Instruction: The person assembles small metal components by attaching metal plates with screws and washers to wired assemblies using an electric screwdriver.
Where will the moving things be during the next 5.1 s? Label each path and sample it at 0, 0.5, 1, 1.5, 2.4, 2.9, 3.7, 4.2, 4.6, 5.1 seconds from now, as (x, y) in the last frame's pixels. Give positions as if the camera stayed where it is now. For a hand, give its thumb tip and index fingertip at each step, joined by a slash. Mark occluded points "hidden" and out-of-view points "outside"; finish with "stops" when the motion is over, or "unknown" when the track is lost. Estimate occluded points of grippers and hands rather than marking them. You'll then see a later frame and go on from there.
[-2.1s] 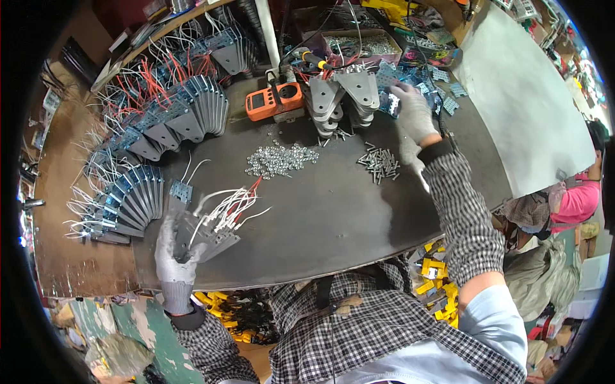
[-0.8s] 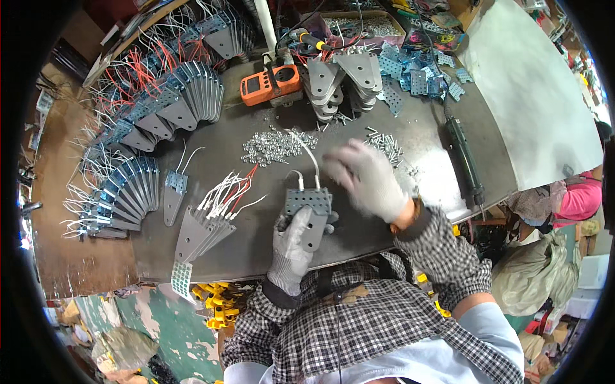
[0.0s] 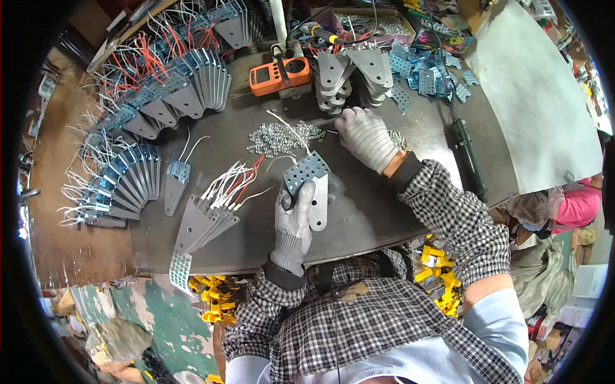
gray triangular wired assembly: (316, 199) (309, 198) (316, 196) (321, 204) (307, 203) (305, 199) (334, 183) (337, 176) (390, 167) (465, 170)
blue perforated metal plate: (306, 173) (297, 171) (309, 184) (314, 177) (302, 168) (297, 165) (332, 160) (326, 149) (390, 151) hidden
blue perforated metal plate: (400, 97) (400, 97) (400, 97) (400, 97) (400, 97) (400, 97) (400, 97) (400, 97) (400, 97) (396, 81)
left hand: (308, 183)/(315, 174) (302, 179)/(308, 170) (316, 190)/(311, 179) (311, 196)/(316, 182) (292, 183)/(307, 178) (291, 185)/(305, 179) (338, 182)/(338, 174) (337, 189)/(349, 172) (354, 138)/(377, 122) (410, 99)/(405, 90)
right hand: (344, 130)/(345, 127) (334, 142)/(335, 136) (333, 181)/(337, 169) (368, 145)/(367, 137) (360, 148)/(364, 141) (346, 161)/(343, 149) (339, 177)/(340, 166) (352, 192)/(331, 153) (405, 188)/(403, 145) (469, 177)/(473, 144)

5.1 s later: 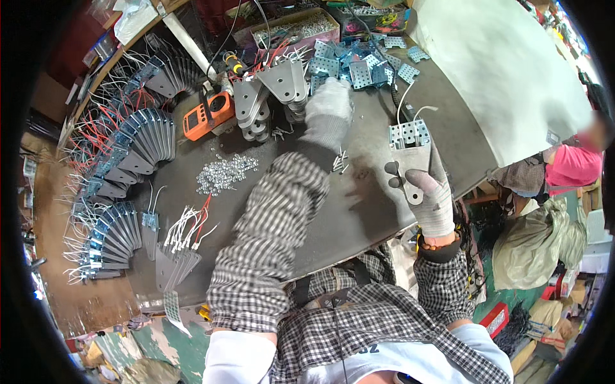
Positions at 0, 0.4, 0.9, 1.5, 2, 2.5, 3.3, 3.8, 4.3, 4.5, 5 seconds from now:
gray triangular wired assembly: (413, 165) (326, 204) (295, 209) (295, 207) (294, 193) (289, 194) (292, 195) (289, 195) (290, 198) (286, 210) (291, 208)
blue perforated metal plate: hidden hidden hidden hidden (285, 178) (282, 179) (285, 180) (282, 181) (283, 182) (272, 186) (278, 182)
blue perforated metal plate: (323, 85) (306, 182) (274, 185) (273, 185) (280, 181) (277, 183) (278, 184) (276, 183) (277, 183) (267, 186) (272, 182)
dark green electric screwdriver: (423, 148) (423, 148) (423, 148) (423, 148) (423, 148) (423, 148) (423, 148) (423, 148) (423, 148) (423, 148) (388, 154)
left hand: (345, 99)/(338, 91) (302, 174)/(298, 164) (261, 185)/(255, 180) (259, 187)/(255, 185) (272, 177)/(268, 174) (261, 189)/(248, 166) (250, 189)/(250, 190) (269, 203)/(269, 196) (278, 201)/(272, 188) stops
right hand: (415, 174)/(421, 132) (328, 214)/(316, 172) (295, 227)/(287, 173) (295, 223)/(281, 175) (298, 218)/(289, 175) (298, 220)/(288, 179) (301, 221)/(291, 178) (298, 221)/(288, 178) (299, 221)/(290, 180) (372, 172)/(378, 144) (404, 137)/(394, 120)

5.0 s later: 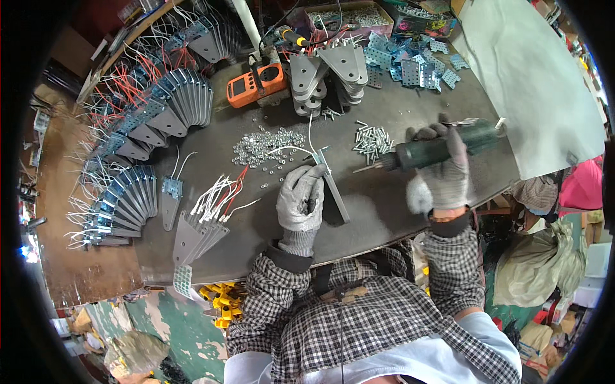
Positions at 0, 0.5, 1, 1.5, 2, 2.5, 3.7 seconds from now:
gray triangular wired assembly: (333, 189) (332, 188) (331, 189) (331, 191) (328, 191) (334, 181) (341, 174)
blue perforated metal plate: (324, 161) (323, 162) (321, 164) (321, 168) (321, 163) (314, 161) (330, 146)
blue perforated metal plate: (318, 160) (316, 160) (316, 162) (314, 167) (310, 167) hidden (324, 147)
dark green electric screwdriver: (437, 147) (410, 142) (406, 141) (404, 144) (404, 142) (411, 140) (404, 144)
left hand: (317, 182)/(320, 164) (317, 180)/(318, 164) (320, 182)/(312, 163) (331, 185)/(319, 181) (300, 171)/(299, 148) (294, 154)/(300, 165) (255, 64)/(233, 72)
right hand: (455, 133)/(444, 117) (421, 125)/(414, 117) (414, 123)/(410, 120) (416, 128)/(407, 119) (423, 130)/(402, 110) (423, 126)/(408, 113) (418, 129)/(406, 119)

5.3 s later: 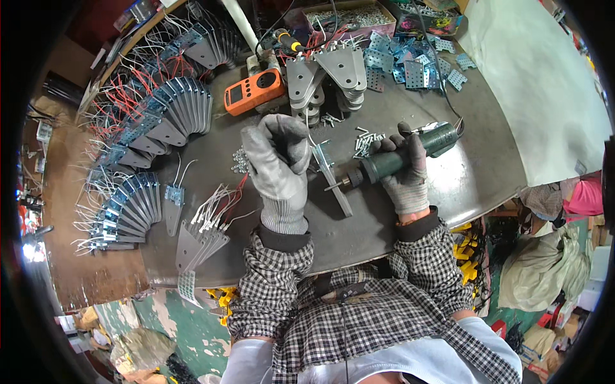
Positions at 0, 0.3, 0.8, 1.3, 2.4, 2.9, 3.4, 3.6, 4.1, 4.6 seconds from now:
gray triangular wired assembly: (335, 187) (335, 187) (335, 187) (335, 187) (335, 187) (335, 187) (335, 187) (335, 187) (320, 180) (327, 188)
blue perforated metal plate: (324, 158) (324, 158) (324, 158) (324, 158) (324, 158) (324, 158) (324, 158) (324, 158) (323, 191) (332, 203)
blue perforated metal plate: (317, 159) (317, 159) (317, 159) (317, 159) (317, 159) (317, 159) (317, 159) (317, 159) (330, 184) (342, 207)
dark green electric screwdriver: (404, 155) (401, 156) (416, 138) (414, 137) (411, 135) (405, 147) (404, 145) (400, 147) (425, 152) (417, 158)
small dark metal wrench: hidden hidden hidden hidden hidden (276, 133) (258, 102) (252, 91) stops
left hand: (241, 132)/(298, 131) (271, 116)/(314, 126) (268, 114)/(314, 126) (274, 113)/(309, 123) (288, 109)/(312, 132) (249, 84)/(256, 80) (255, 70)/(243, 64) (289, 154)/(300, 180) (308, 200)/(318, 189) (335, 218)/(324, 206)
right hand: (418, 141)/(403, 126) (415, 140)/(401, 126) (430, 123)/(418, 110) (426, 121)/(414, 108) (421, 116)/(410, 105) (412, 132)/(400, 121) (409, 133)/(398, 122) (406, 130)/(394, 121) (441, 140)/(426, 122) (431, 145)/(419, 127)

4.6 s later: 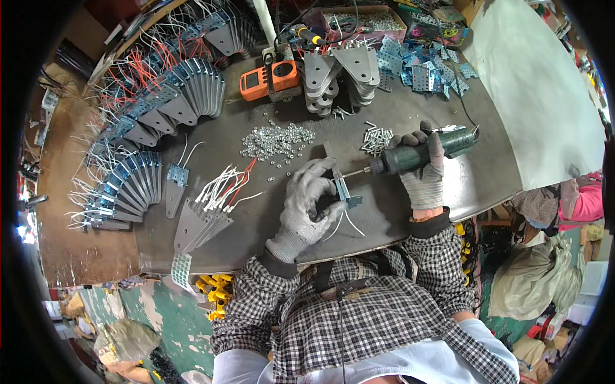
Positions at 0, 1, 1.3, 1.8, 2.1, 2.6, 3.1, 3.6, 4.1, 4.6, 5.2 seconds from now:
gray triangular wired assembly: (336, 175) (337, 175) (337, 175) (337, 175) (337, 174) (336, 174) (337, 174) (334, 174) (333, 172) (329, 192) (176, 188)
blue perforated metal plate: (349, 195) (349, 195) (349, 195) (349, 195) (350, 196) (347, 198) (349, 197) (344, 198) (338, 196) (334, 203) (179, 173)
dark green electric screwdriver: (423, 152) (417, 154) (418, 153) (419, 154) (419, 154) (420, 155) (418, 155) (420, 150) (420, 131) (457, 124) (449, 143)
left hand: (341, 205)/(332, 193) (284, 177)/(282, 174) (309, 182)/(309, 176) (327, 186)/(326, 179) (330, 185)/(328, 178) (328, 186)/(328, 176) (329, 183)/(329, 173) (329, 172)/(330, 179) (308, 175)/(314, 171) (320, 184)/(344, 172) (182, 197)/(158, 173)
right hand: (437, 139)/(426, 124) (432, 138)/(419, 125) (431, 138)/(419, 126) (432, 140)/(421, 128) (432, 141)/(421, 131) (434, 141)/(421, 128) (434, 141)/(422, 131) (433, 139)/(423, 125) (407, 136)/(397, 107) (447, 139)/(458, 128) (397, 143)/(398, 126)

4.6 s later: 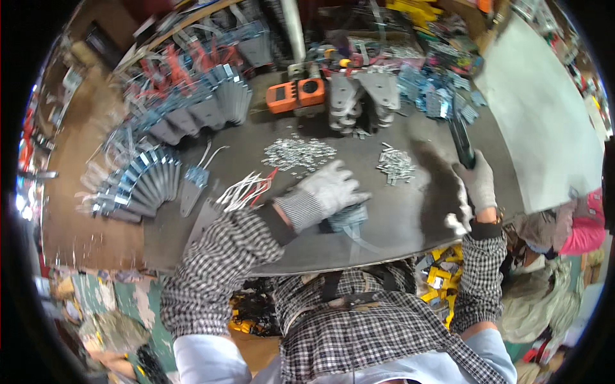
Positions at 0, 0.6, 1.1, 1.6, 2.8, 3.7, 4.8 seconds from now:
gray triangular wired assembly: (344, 205) (194, 188) (189, 190) stops
gray triangular wired assembly: (205, 217) (205, 217) (212, 218) (291, 202) (349, 206) (328, 208) (335, 210)
blue perforated metal plate: (348, 216) (198, 173) stops
blue perforated metal plate: hidden hidden hidden (449, 105) (421, 160) (378, 179) (332, 186)
dark green electric screwdriver: (465, 149) (457, 166) stops
left hand: (337, 197)/(360, 188) (198, 198)/(176, 171) (220, 234)/(194, 194) (263, 193)/(284, 175) (345, 199)/(357, 191) (314, 198)/(333, 186) (332, 198)/(341, 197)
right hand: (455, 162)/(466, 153) (410, 164)/(412, 148) (397, 176)/(397, 157) (453, 111)/(458, 106) (428, 154)/(415, 139) (408, 175)/(400, 161) (412, 172)/(416, 167)

